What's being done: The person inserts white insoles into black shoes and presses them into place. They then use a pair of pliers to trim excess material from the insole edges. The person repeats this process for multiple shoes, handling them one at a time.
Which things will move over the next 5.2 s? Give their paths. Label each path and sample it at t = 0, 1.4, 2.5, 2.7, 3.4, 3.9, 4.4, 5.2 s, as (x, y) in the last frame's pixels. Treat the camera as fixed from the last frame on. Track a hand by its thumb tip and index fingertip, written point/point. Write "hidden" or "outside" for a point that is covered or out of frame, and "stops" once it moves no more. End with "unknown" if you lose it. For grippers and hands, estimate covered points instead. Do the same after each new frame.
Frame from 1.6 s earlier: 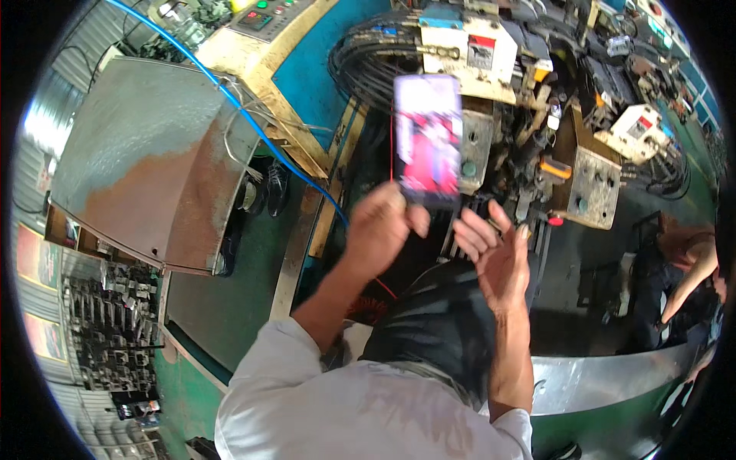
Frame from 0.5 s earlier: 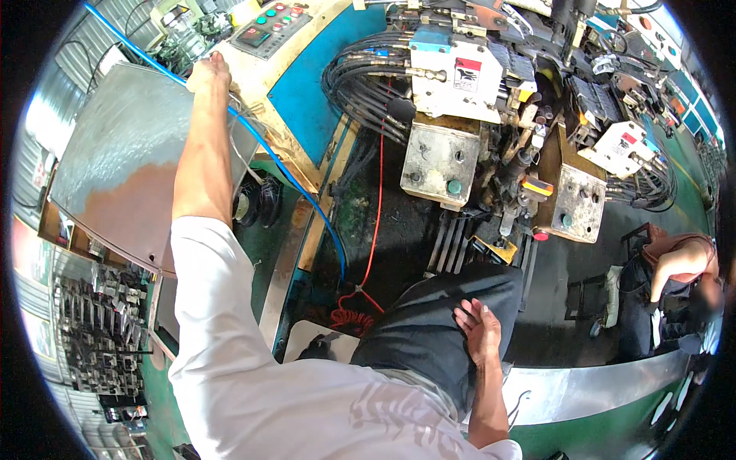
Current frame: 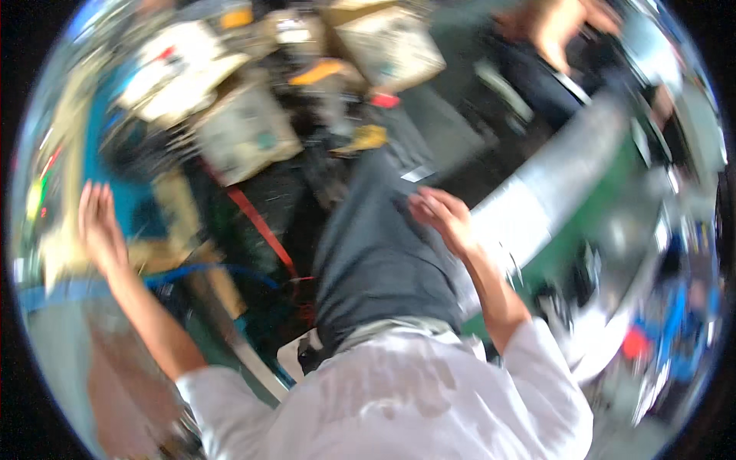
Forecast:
black shoe with white insole: hidden (548, 339) (389, 226) (393, 228) (393, 235) (402, 236) (400, 241) (380, 221)
left hand: (90, 197)/(91, 184) (470, 256)/(474, 255) (362, 174)/(364, 158) (367, 176)/(372, 159) (359, 193)/(367, 165) (376, 196)/(373, 174) (381, 205)/(371, 183) (370, 238)/(351, 172)
right hand: (431, 198)/(421, 190) (518, 341)/(555, 343) (374, 211)/(399, 161) (382, 209)/(402, 164) (420, 187)/(397, 173) (414, 192)/(413, 181) (407, 210)/(407, 199) (391, 274)/(411, 219)

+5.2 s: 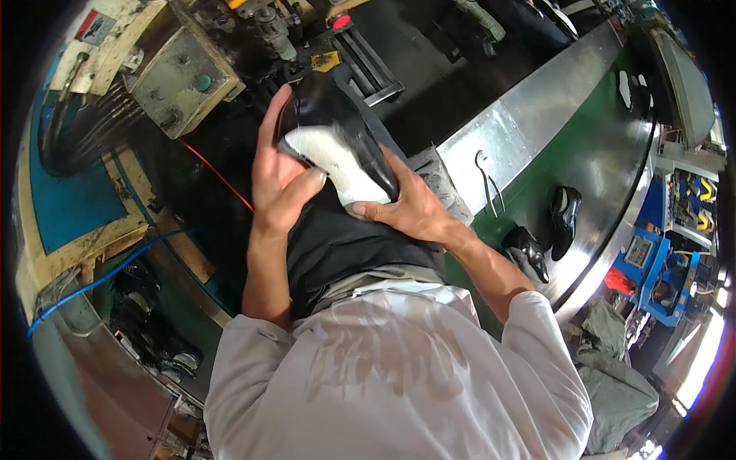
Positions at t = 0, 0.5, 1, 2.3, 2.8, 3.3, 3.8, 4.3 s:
black shoe with white insole: (336, 144) (356, 188) (338, 133) (349, 110) outside outside outside outside
left hand: (321, 166)/(294, 88) (387, 235)/(376, 158) (300, 91)/(291, 76) (302, 107)/(282, 94) (290, 118)/(278, 109) (289, 115)/(281, 109) (284, 128)/(275, 120) (286, 120)/(277, 112)
right hand: (358, 208)/(378, 141) (359, 186)/(376, 129) (362, 205)/(371, 123) (368, 182)/(343, 146) outside (235, 11)/outside (263, 43)/(269, 24) (290, 57)/(277, 34)

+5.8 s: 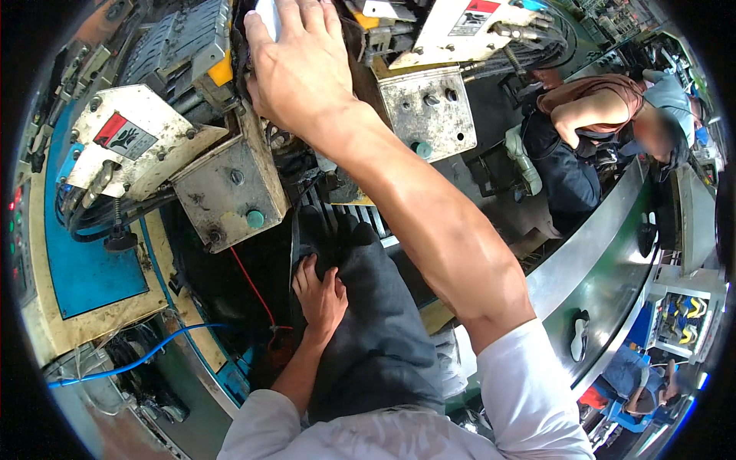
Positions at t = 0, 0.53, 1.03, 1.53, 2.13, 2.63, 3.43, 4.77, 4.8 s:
black shoe with white insole: hidden hidden (451, 420) (457, 424) (446, 352) (388, 344) (385, 353) (379, 311) (379, 308)
left hand: (335, 282)/(333, 269) (327, 277)/(328, 264) (413, 309)/(419, 300) (415, 312)/(421, 305) (463, 351)/(465, 324) (382, 332)/(372, 302) (382, 349)/(371, 312) (358, 294)/(350, 274) (362, 294)/(353, 273)
right hand: (257, 52)/(257, 9) (454, 322)/(457, 308) (460, 433)/(459, 435) (474, 431)/(470, 423) (431, 416)/(425, 406) (390, 348)/(410, 303) (396, 361)/(404, 324) (401, 376)/(383, 354) (406, 371)/(385, 353)

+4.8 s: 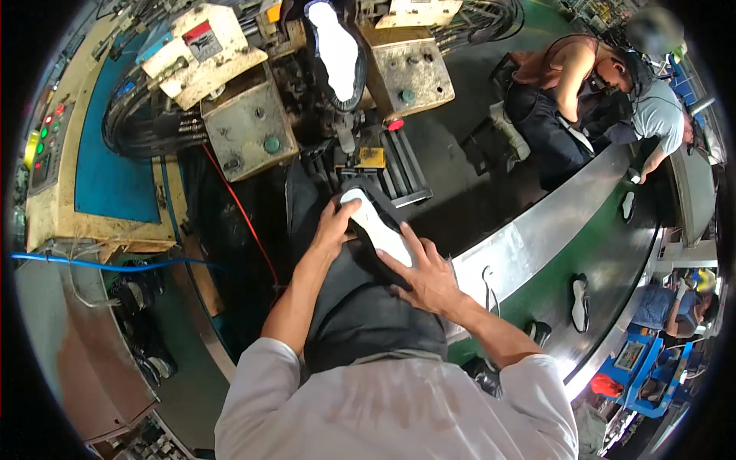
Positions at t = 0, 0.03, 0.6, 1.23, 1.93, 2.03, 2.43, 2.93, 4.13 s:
black shoe with white insole: (336, 52) (336, 52) (332, 22) (260, 177) (307, 163) (310, 158) (311, 149) (340, 146) (260, 293)
black shoe with white insole: (377, 230) (377, 228) (414, 95) (334, 50) (316, 37) hidden hidden hidden (349, 59)
left hand: (357, 200)/(351, 194) (360, 200)/(354, 193) (316, 45)/(316, 45) (247, 204)/(263, 185) (290, 185)/(291, 170) (292, 179)/(293, 167) (288, 168)/(305, 163) (329, 185)/(317, 165) (291, 302)/(257, 270)
right hand: (399, 289)/(379, 251) (404, 286)/(381, 253) (418, 159)/(406, 108) (331, 95)/(318, 59) (313, 51)/(307, 23) (306, 40)/(302, 13) (291, 30)/(292, 2) (344, 115)/(341, 102) (267, 245)/(273, 208)

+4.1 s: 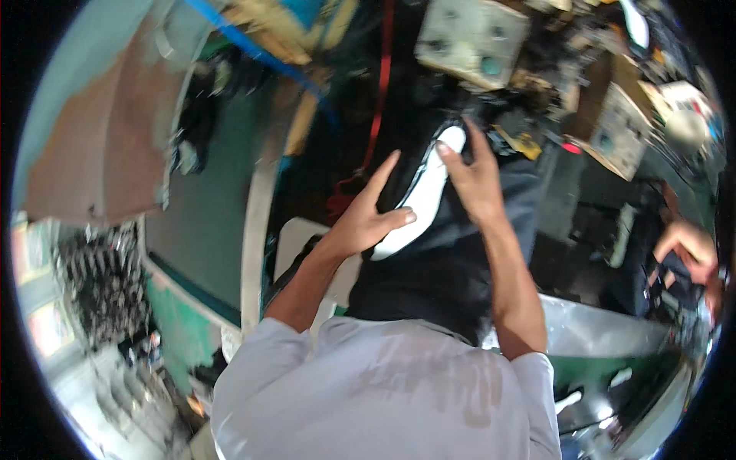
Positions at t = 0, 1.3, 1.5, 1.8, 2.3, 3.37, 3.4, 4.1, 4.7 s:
black shoe with white insole: hidden hidden (402, 387) (396, 375) (475, 390) (505, 271) (505, 272) (493, 262) (518, 226)
left hand: (413, 216)/(398, 156) (318, 118)/(322, 116) (461, 161)/(465, 155) (525, 201)/(530, 197) (522, 325)/(519, 321) (540, 216)/(548, 202) (540, 216)/(547, 203) (521, 232)/(527, 204) (535, 227)/(568, 185)
right hand: (437, 147)/(461, 118) (487, 408)/(485, 409) (418, 414)/(407, 410) (404, 403)/(396, 388) (477, 400)/(494, 390) (536, 228)/(551, 211) (536, 228)/(551, 211) (525, 256)/(539, 241) (502, 276)/(557, 239)

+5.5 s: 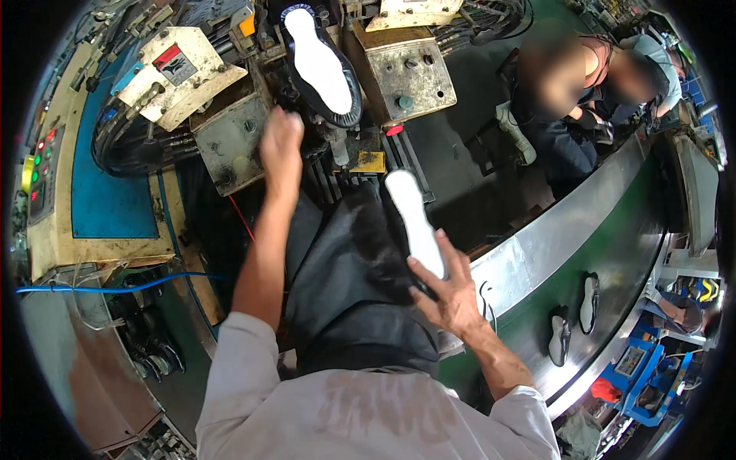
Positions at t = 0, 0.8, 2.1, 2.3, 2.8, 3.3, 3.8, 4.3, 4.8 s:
black shoe with white insole: (320, 66) (259, 208) (296, 180) (308, 188) (342, 227) (353, 270) (364, 292) (368, 270) (307, 286)
black shoe with white insole: (414, 230) (306, 52) hidden hidden hidden hidden hidden hidden (291, 20)
left hand: (299, 120)/(287, 107) (202, 215)/(256, 186) (256, 165)/(293, 161) (277, 178)/(295, 170) (320, 213)/(328, 198) (331, 230)/(324, 198) (343, 258)/(346, 230) (348, 316)/(343, 262) (303, 327)/(271, 287)
right hand: (415, 291)/(409, 262) (311, 105)/(295, 69) (275, 49)/(270, 13) (301, 121)/(307, 102) (334, 211)/(353, 157) (346, 262)/(362, 204) (383, 263)/(366, 231) (388, 228)/(375, 211) (284, 254)/(288, 222)

